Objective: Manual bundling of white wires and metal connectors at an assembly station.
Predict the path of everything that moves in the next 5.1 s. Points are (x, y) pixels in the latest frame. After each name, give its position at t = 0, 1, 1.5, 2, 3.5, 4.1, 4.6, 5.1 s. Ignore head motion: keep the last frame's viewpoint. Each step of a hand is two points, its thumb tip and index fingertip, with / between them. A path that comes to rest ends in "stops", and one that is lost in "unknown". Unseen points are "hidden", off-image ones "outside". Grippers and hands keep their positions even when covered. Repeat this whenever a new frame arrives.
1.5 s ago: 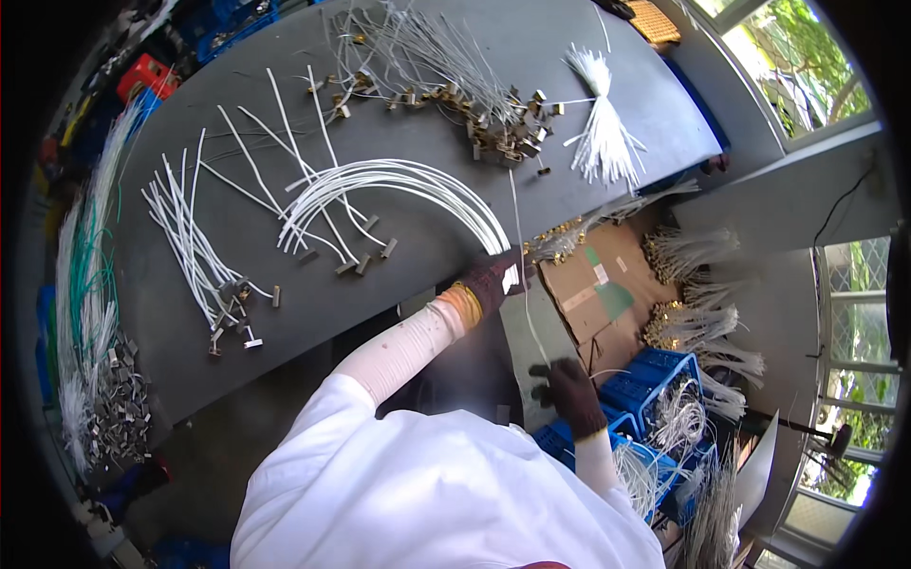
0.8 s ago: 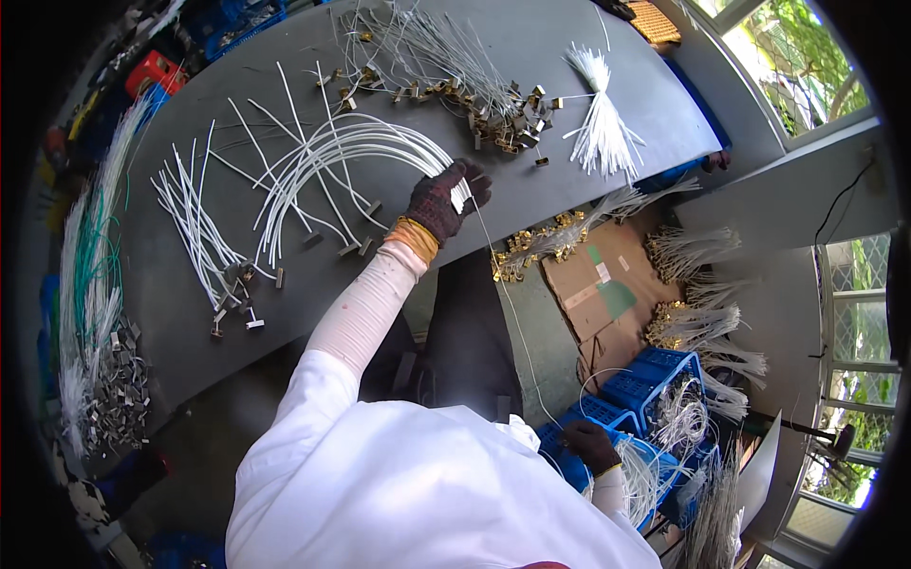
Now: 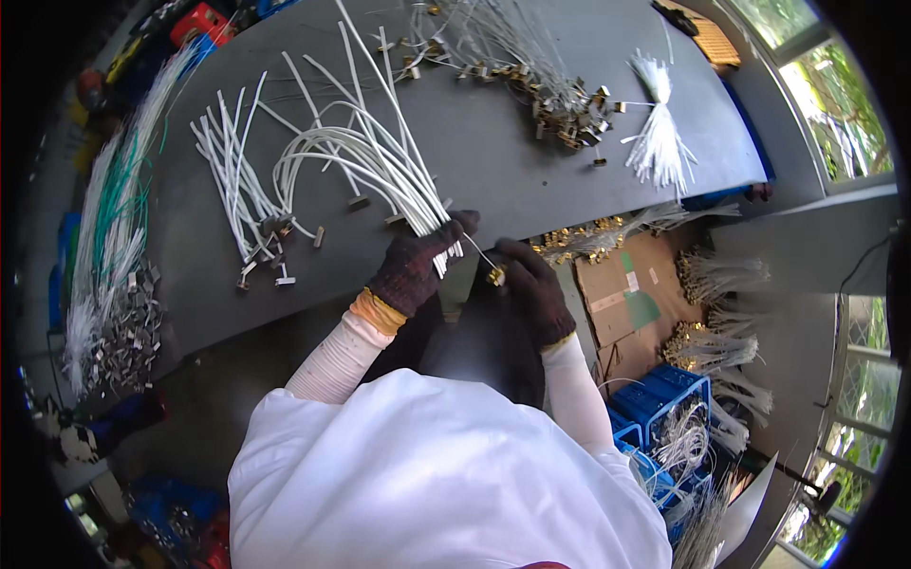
bundle of white tubes: (363, 154) (315, 163) (169, 210) (359, 125) (429, 119) (357, 150) (220, 178) (385, 96)
thin wire with metal connector: (427, 192) (393, 146) hidden hidden hidden hidden hidden hidden
thin wire with metal connector: hidden hidden hidden (597, 152) (554, 293) (385, 123) hidden hidden
left hand: (468, 243)/(472, 229) (417, 220)/(430, 209) (204, 223)/(209, 206) (470, 172)/(483, 164) (530, 185)/(548, 191) (458, 240)/(467, 227) (282, 229)/(274, 219) (461, 170)/(469, 168)
right hand: (503, 274)/(502, 252) (461, 252)/(453, 236) (523, 166)/(534, 146) (591, 207)/(600, 208) (562, 400)/(556, 402) (467, 249)/(460, 230) (552, 165)/(559, 142) (568, 191)/(587, 181)

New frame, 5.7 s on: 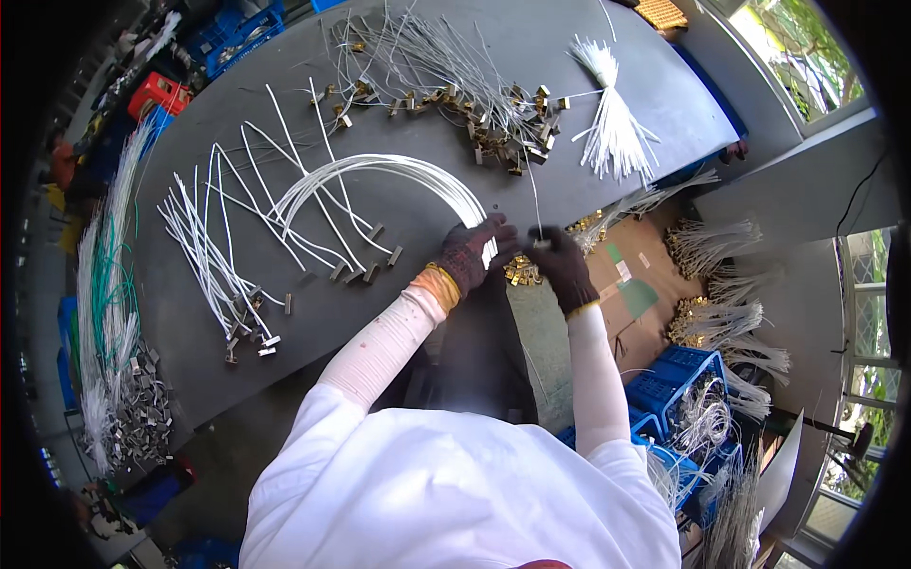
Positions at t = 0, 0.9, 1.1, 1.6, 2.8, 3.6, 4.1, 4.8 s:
bundle of white tubes: (391, 165) (359, 140) (356, 141) (357, 179) (356, 146) (395, 165) (366, 141) (328, 137)
thin wire with metal connector: (535, 199) (530, 314) (530, 316) (431, 207) hidden hidden hidden hidden
thin wire with metal connector: hidden hidden hidden hidden (510, 121) (484, 186) (531, 313) (521, 318)
left hand: (494, 222)/(505, 219) (461, 164)/(476, 159) (459, 167)/(474, 164) (457, 262)/(486, 257) (451, 243)/(453, 213) (503, 232)/(506, 223) (473, 172)/(484, 170) (428, 163)/(442, 157)
right hand: (528, 249)/(537, 230) (571, 439)/(567, 430) (572, 440)/(567, 430) (510, 355)/(512, 318) (509, 171)/(524, 162) (493, 292)/(504, 289) (568, 434)/(571, 424) (569, 436)/(572, 425)

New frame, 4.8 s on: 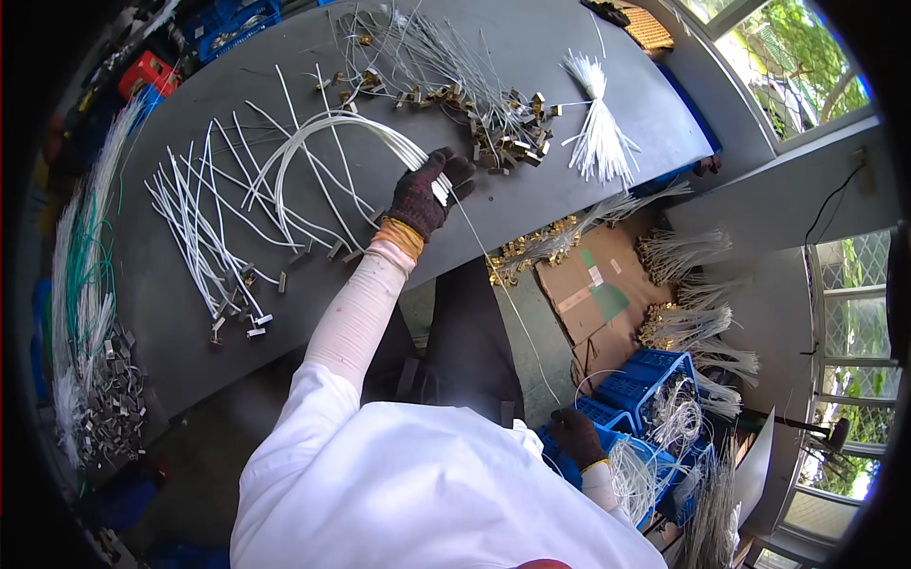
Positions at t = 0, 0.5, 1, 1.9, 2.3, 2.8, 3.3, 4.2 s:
bundle of white tubes: (342, 119) (341, 121) (344, 120) (377, 163) (295, 194) (111, 294) (370, 136) (349, 131)
thin wire with metal connector: (512, 306) (512, 307) (513, 307) (422, 164) (300, 148) hidden hidden hidden
thin wire with metal connector: hidden hidden hidden hidden hidden hidden (513, 176) (510, 318)
left hand: (435, 154)/(447, 150) (437, 159)/(449, 154) (438, 154)/(450, 151) (472, 282)/(492, 262) (404, 248)/(419, 238) (130, 271)/(132, 249) (456, 204)/(476, 202) (453, 175)/(465, 174)
right hand: (553, 425)/(555, 415) (553, 426)/(554, 415) (557, 425)/(558, 416) (486, 314)/(490, 289) (413, 275)/(420, 226) (481, 166)/(486, 143) (536, 237)/(539, 236) (551, 438)/(554, 433)

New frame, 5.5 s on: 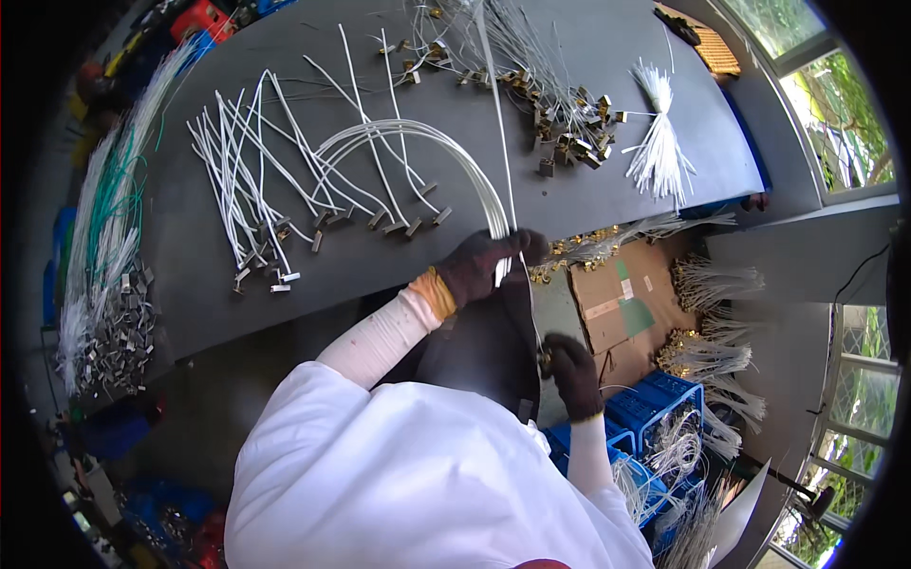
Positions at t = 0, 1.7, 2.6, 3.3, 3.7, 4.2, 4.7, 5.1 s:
bundle of white tubes: (420, 131) (444, 128) (435, 110) (432, 110) (464, 140) (400, 142) (409, 115) (604, 40)
thin wire with metal connector: hidden (553, 198) (552, 329) (552, 324) (527, 216) (486, 133) hidden hidden
left hand: (520, 233)/(540, 241) (552, 211)/(557, 214) (531, 159)/(553, 165) (523, 156)/(547, 163) (546, 242)/(565, 252) (494, 262)/(511, 243) (461, 271)/(474, 265) (262, 231)/(257, 207)
right hand: (555, 352)/(548, 341) (560, 287)/(556, 277) (556, 455)/(554, 453) (559, 450)/(555, 450) (555, 349)/(548, 342) (504, 252)/(502, 241) (437, 236)/(428, 212) (545, 173)/(534, 177)

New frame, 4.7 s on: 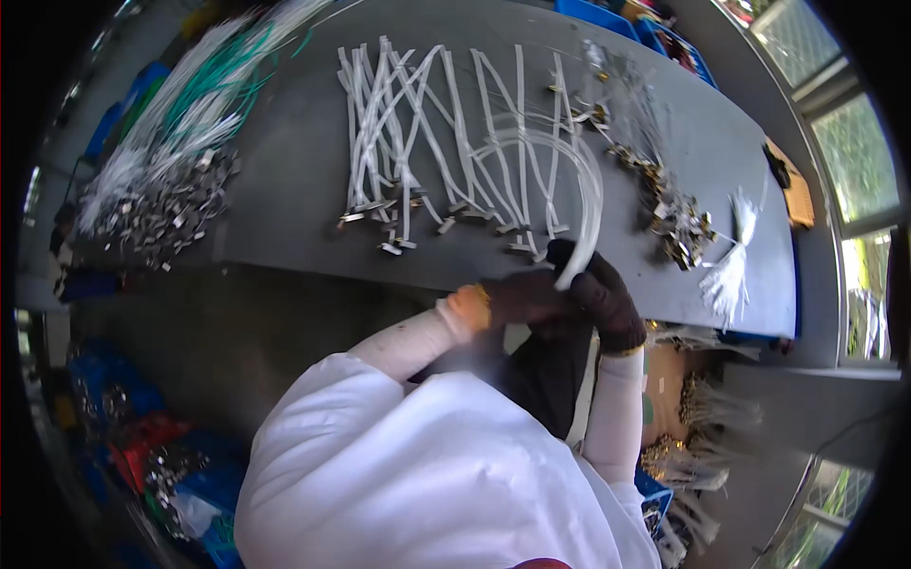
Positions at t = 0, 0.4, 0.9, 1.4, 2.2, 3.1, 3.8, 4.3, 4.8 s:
bundle of white tubes: (584, 164) (739, 177) (678, 226) stops
bunch of white sleeved wires with connectors: (384, 135) (384, 135) (384, 135) (384, 135) (376, 132) (371, 126) (375, 123) (373, 121) (371, 117)
left hand: (564, 308)/(572, 307) (408, 188)/(411, 164) (351, 194)/(348, 187) (349, 196)/(339, 156) (367, 192)/(354, 178) (366, 191)/(367, 151) (381, 181)/(371, 172) (382, 181)/(381, 144) (387, 177)/(395, 163)
right hand: (573, 271)/(566, 248) (658, 258)/(645, 257) (632, 257)/(625, 262) unknown

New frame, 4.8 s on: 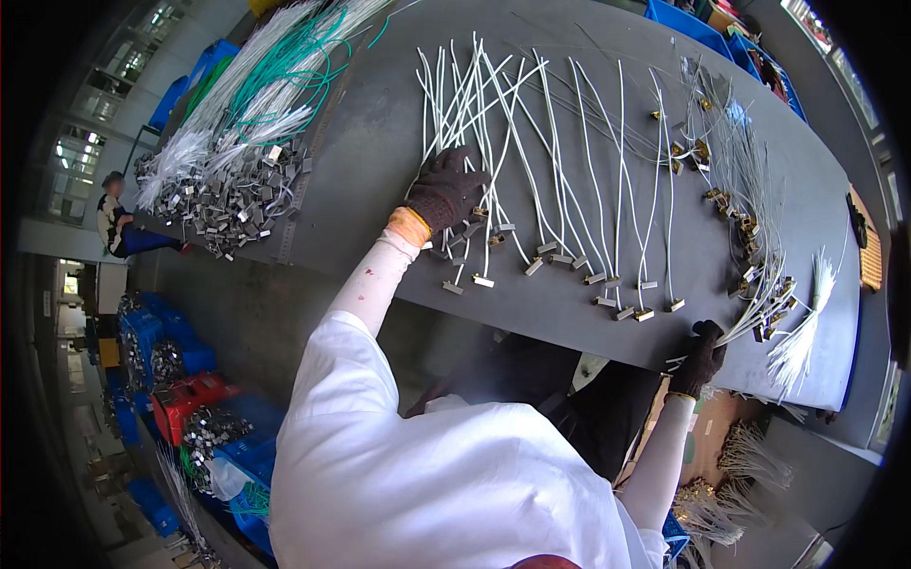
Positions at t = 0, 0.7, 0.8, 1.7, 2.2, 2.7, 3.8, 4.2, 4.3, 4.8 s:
bundle of white tubes: (762, 306) (760, 306) (761, 308) (760, 310) (757, 311) (761, 308) (585, 175) (523, 120) (511, 66) (610, 219)
bunch of white sleeved wires with connectors: (458, 135) (455, 134) (458, 136) (467, 139) (469, 142) (477, 149) (398, 149) stops
left hand: (473, 196)/(483, 181) (482, 202)/(475, 180) (483, 203)/(475, 181) (502, 195)/(525, 183) (545, 214)/(536, 170) (551, 241)/(555, 231) (607, 304)/(618, 296) (594, 199)/(598, 179) (584, 139)/(591, 121) (630, 325)/(641, 313)
right hand: (713, 323)/(704, 324) (713, 321)/(702, 324) (713, 323)/(703, 324) (709, 325)/(701, 325) (711, 324)/(702, 325) (711, 323)/(702, 324) (598, 346)/(601, 326) (692, 327)/(699, 314) (730, 321)/(740, 313) (722, 347)/(730, 347)

